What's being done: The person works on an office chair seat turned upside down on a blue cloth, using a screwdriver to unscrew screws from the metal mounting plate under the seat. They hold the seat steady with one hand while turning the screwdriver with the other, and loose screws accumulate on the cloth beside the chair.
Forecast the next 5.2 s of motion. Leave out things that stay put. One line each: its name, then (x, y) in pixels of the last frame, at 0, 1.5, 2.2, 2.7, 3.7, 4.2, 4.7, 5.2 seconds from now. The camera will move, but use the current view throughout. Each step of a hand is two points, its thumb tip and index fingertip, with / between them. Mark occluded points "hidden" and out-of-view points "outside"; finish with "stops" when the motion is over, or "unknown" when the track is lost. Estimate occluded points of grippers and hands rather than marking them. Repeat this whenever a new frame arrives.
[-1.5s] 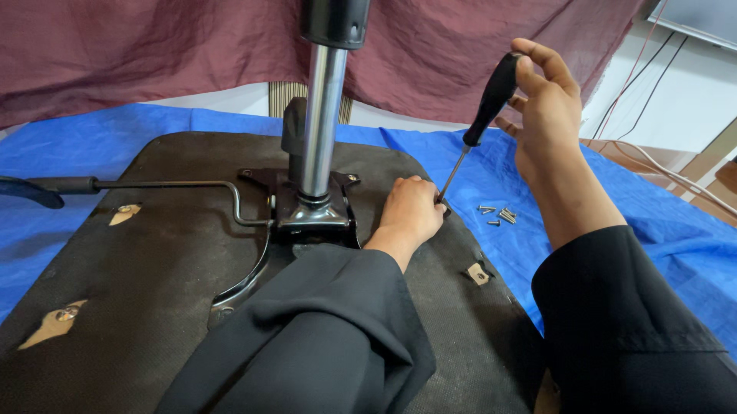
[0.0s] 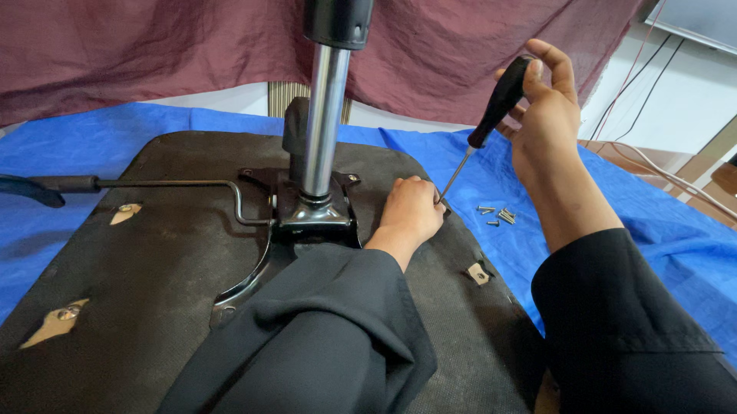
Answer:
right hand: (530, 62)/(529, 50) (513, 68)/(527, 49) (510, 63)/(522, 51) (526, 66)/(528, 54) (520, 60)/(538, 53) (540, 67)/(543, 51) (534, 56)/(540, 55) (507, 65)/(523, 46)

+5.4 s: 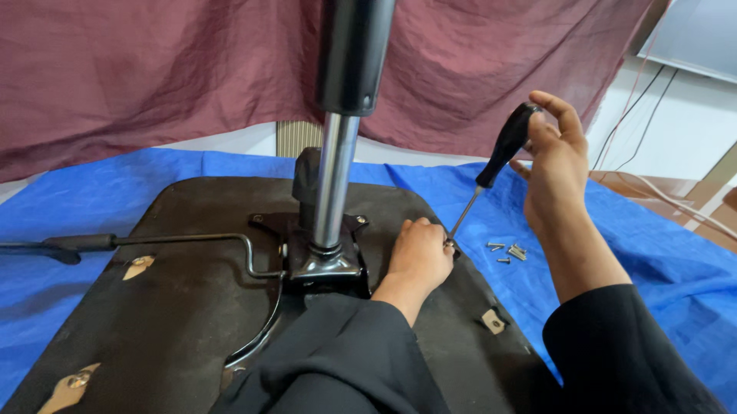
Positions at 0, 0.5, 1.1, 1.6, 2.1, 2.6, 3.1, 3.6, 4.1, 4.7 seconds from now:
right hand: (532, 116)/(533, 98) (535, 109)/(536, 96) (512, 114)/(544, 91) (518, 125)/(542, 91) (525, 106)/(530, 86) (532, 107)/(533, 81) (521, 101)/(521, 91) (508, 108)/(519, 87) (522, 110)/(533, 80) (506, 114)/(524, 90)

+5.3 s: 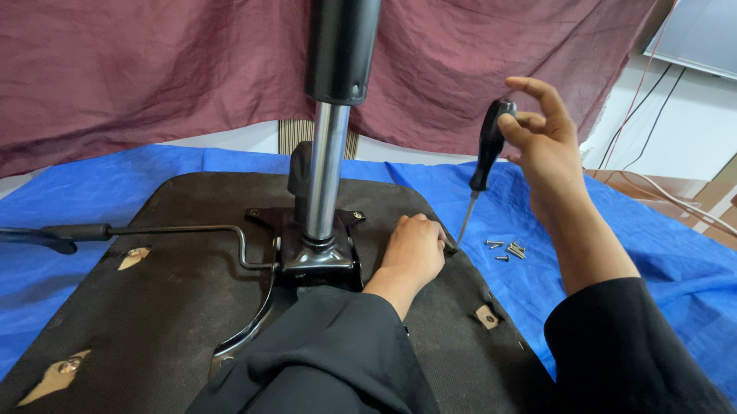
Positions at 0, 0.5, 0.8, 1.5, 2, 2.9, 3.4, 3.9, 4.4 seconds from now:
black-handled screwdriver: (479, 179) (489, 175) (488, 176) (539, 205) (510, 271) (543, 296) (546, 183) (483, 185) (494, 186)
silver screw: (447, 245) (451, 247) (449, 244) (445, 231) (448, 242) (499, 242) stops
left hand: (439, 242)/(440, 243) (440, 242)/(444, 241) (451, 251)/(448, 241) (447, 232)/(441, 235) (438, 243)/(438, 231) (443, 240)/(448, 246) (436, 242)/(443, 230) (436, 244)/(448, 234) (454, 251)/(462, 233)
right hand: (500, 121)/(509, 86) (520, 112)/(527, 85) (523, 115)/(530, 89) (539, 121)/(543, 114) (453, 239)/(454, 236) (529, 243)/(532, 245) (584, 111)/(584, 115) (508, 115)/(510, 121) (512, 113)/(517, 119)

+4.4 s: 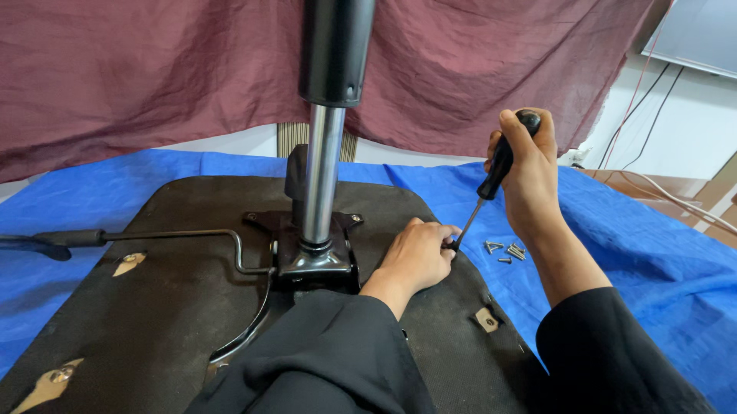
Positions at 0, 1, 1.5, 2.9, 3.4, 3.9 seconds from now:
black-handled screwdriver: (489, 187) (466, 180) (477, 175) (472, 181) (481, 185) (477, 187)
left hand: (451, 253)/(458, 234) (451, 231)/(454, 231) (452, 233)/(446, 229) (451, 237)/(449, 232) stops
right hand: (507, 114)/(511, 121) (466, 137)/(478, 130) (469, 182)/(465, 173) (500, 119)/(506, 96) (497, 127)/(505, 107) (499, 114)/(507, 104)

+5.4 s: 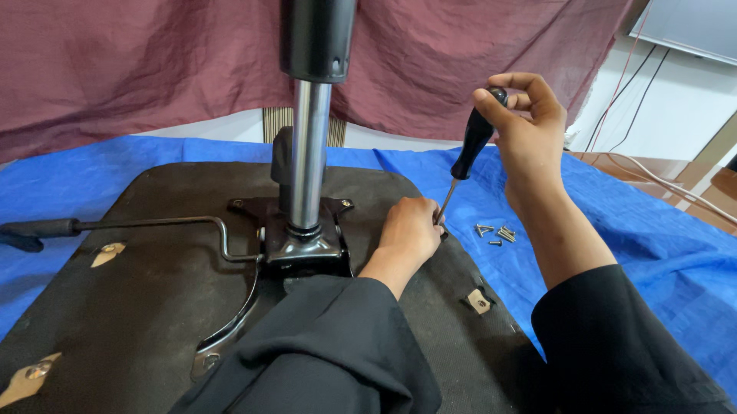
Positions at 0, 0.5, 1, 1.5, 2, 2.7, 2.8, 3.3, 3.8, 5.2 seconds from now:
right hand: (480, 94)/(491, 81) (490, 97)/(497, 78) (502, 101)/(505, 88) (487, 100)/(496, 84) (494, 98)/(506, 87) (498, 102)/(502, 88) (490, 100)/(502, 86) (499, 99)/(501, 87) (498, 101)/(501, 85) (490, 104)/(500, 87)

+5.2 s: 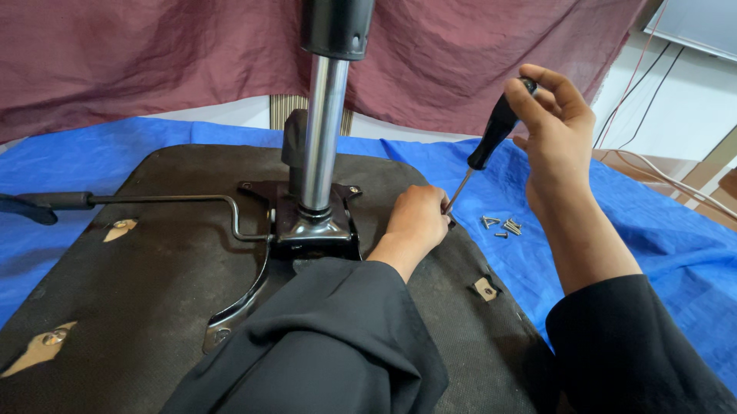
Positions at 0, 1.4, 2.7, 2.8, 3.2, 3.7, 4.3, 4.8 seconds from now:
right hand: (511, 90)/(521, 72) (516, 87)/(527, 72) (528, 89)/(532, 72) (531, 88)/(532, 73) (528, 93)/(533, 74) (519, 92)/(527, 75) (519, 90)/(529, 73) (530, 94)/(531, 73)

